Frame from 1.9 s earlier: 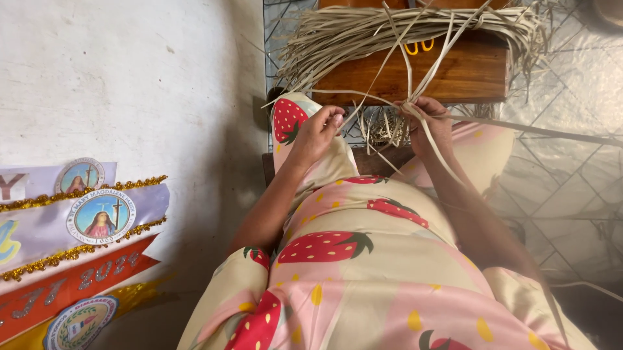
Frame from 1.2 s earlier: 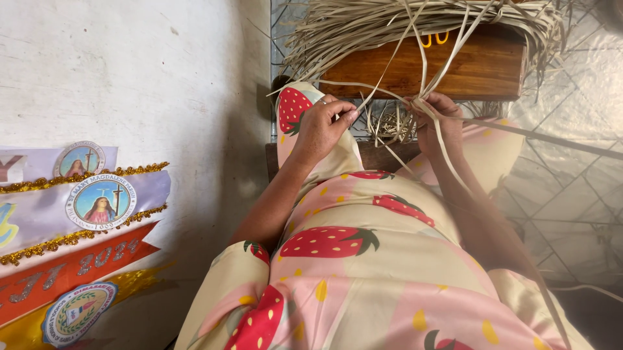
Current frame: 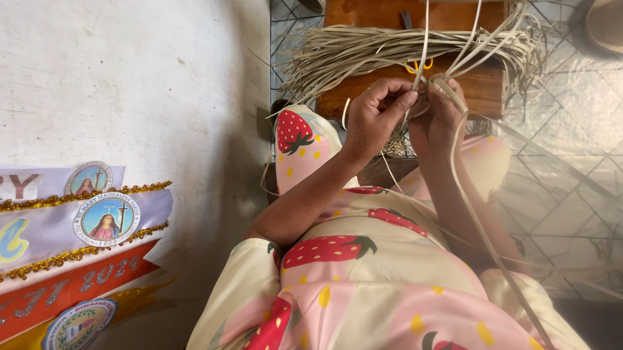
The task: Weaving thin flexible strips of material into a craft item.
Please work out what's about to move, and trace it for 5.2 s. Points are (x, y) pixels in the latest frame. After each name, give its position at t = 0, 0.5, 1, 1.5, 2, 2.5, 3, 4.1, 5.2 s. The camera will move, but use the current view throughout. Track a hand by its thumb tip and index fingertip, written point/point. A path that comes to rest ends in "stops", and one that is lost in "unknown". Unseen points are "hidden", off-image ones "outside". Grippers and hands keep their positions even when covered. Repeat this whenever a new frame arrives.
partly woven palm-strip piece: (433, 85) (418, 90) (419, 91) (416, 94) (414, 97) (413, 97) (410, 99) (402, 107) (387, 119)
left hand: (412, 96)/(411, 91) (390, 85)/(395, 86) (391, 100)/(389, 98) (399, 105)/(397, 105) (398, 109)/(395, 109) (398, 103)/(401, 102) (398, 106)/(399, 105) (342, 116)/(352, 115) (373, 106)/(376, 101)
right hand: (435, 85)/(438, 87) (421, 91)/(427, 92) (424, 87)/(429, 86) (421, 91)/(426, 90) (417, 94)/(424, 94) (420, 94)/(426, 94) (410, 96)/(417, 96) (411, 106)/(415, 101) (386, 125)/(394, 120)

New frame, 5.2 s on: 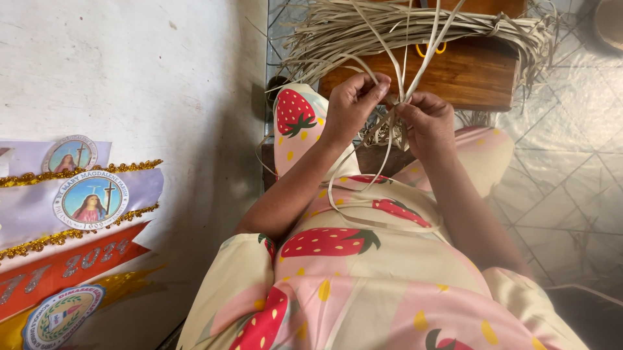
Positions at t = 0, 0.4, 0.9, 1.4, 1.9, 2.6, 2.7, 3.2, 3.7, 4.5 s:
partly woven palm-strip piece: (399, 103) (390, 112) (391, 111) (394, 105) (389, 110) (385, 113) (385, 113) (386, 112) stops
left hand: (387, 88)/(390, 84) (388, 89)/(394, 83) (381, 91)/(379, 91) (401, 102)/(392, 106) (386, 99)/(387, 98) (390, 99)/(387, 97) (391, 101)/(389, 99) (388, 92)/(387, 92) (380, 132)/(400, 79) (376, 120)/(391, 79)
right hand: (396, 109)/(404, 105) (388, 117)/(395, 111) (392, 115)/(397, 109) (386, 113)/(391, 111) (381, 119)/(389, 116) (388, 122)/(388, 119) (389, 122)/(388, 120) (394, 114)/(392, 114) (397, 114)/(394, 106) (391, 115)/(391, 111)

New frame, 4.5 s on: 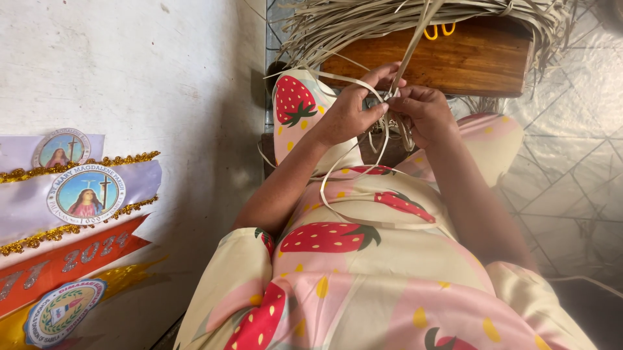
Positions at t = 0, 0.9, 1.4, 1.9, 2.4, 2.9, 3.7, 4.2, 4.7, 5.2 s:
left hand: (381, 111)/(398, 67) (392, 89)/(386, 95) (389, 101)/(388, 98) (389, 100)/(385, 95) (386, 102)/(384, 101) (386, 101)/(385, 98) (385, 94)/(382, 93) (385, 96)/(383, 95) (386, 97)/(385, 98) (390, 102)/(389, 99)
right hand: (396, 104)/(396, 100) (386, 106)/(392, 104) (383, 110)/(391, 107) (401, 107)/(395, 105) (395, 114)/(393, 107) (398, 117)/(393, 107) (387, 129)/(383, 102) (391, 125)/(386, 104) (395, 118)/(391, 105) (402, 114)/(402, 103)

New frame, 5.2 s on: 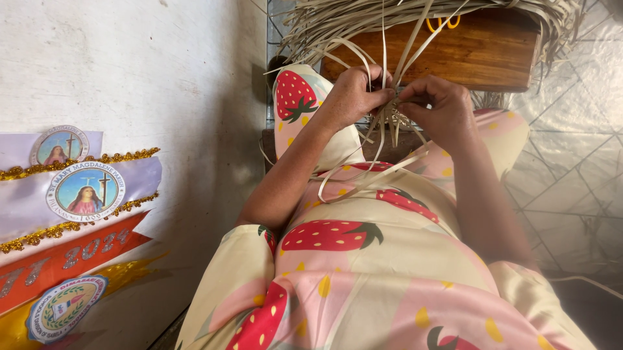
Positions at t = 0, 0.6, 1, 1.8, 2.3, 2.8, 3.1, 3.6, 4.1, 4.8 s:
partly woven palm-strip piece: (393, 97) (393, 96) (395, 96) (396, 98) (385, 84) stops
left hand: (390, 98)/(390, 95) (392, 84)/(394, 88) (390, 100)/(392, 91) (391, 107)/(395, 99) (381, 84)/(384, 78) (387, 93)/(392, 82) (388, 87)/(394, 79) (384, 73)/(388, 65) (384, 71)/(389, 63) (389, 78)/(395, 70)
right hand: (404, 110)/(403, 99) (405, 109)/(403, 96) (406, 105)/(407, 93) (406, 105)/(414, 90) (417, 92)/(425, 89) (410, 89)/(407, 78) (417, 87)/(414, 82) (398, 112)/(396, 99) (391, 112)/(393, 101) (397, 102)/(398, 95)

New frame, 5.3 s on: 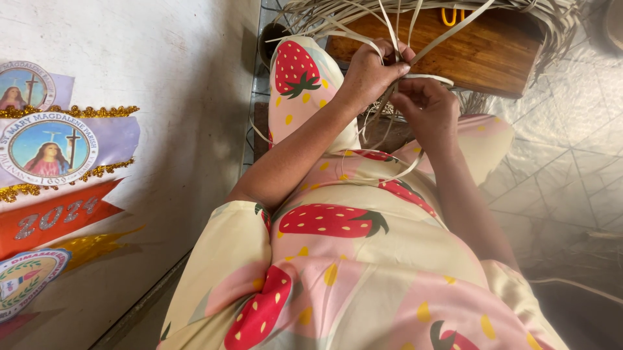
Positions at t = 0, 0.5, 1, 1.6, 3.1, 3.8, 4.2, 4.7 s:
partly woven palm-strip piece: (401, 73) (402, 75) (408, 76) (405, 75) (410, 88) (420, 86) (414, 85) (413, 87)
left hand: (402, 71)/(410, 64) (402, 71)/(410, 64) (406, 78)/(412, 72) (405, 72)/(408, 65) (410, 85)/(417, 82) (418, 104)/(432, 82) (413, 96)/(424, 76) (415, 101)/(423, 85)
right hand: (399, 96)/(402, 88) (407, 93)/(414, 89) (426, 77)/(434, 80) (421, 90)/(415, 88) (416, 82)/(419, 77) (425, 95)/(432, 72) (426, 116)/(430, 75) (424, 97)/(430, 77)

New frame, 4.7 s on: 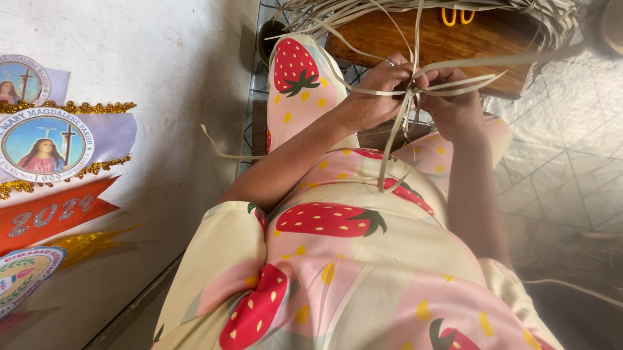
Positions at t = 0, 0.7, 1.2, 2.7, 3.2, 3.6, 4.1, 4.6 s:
partly woven palm-strip piece: (413, 87) (413, 92) (408, 81) (411, 72) (410, 71) (410, 77) stops
left hand: (416, 101)/(424, 85) (414, 103)/(420, 92) (410, 80)/(410, 78) (410, 63)/(421, 56) (404, 60)/(418, 45) (406, 84)/(419, 48) (401, 90)/(425, 46) (407, 91)/(425, 47)
right hand: (424, 98)/(430, 78) (419, 98)/(425, 93) (433, 81)/(428, 92) (426, 66)/(404, 80) (428, 68)/(407, 86) (419, 69)/(407, 89) (425, 77)/(410, 94) (423, 77)/(410, 85)

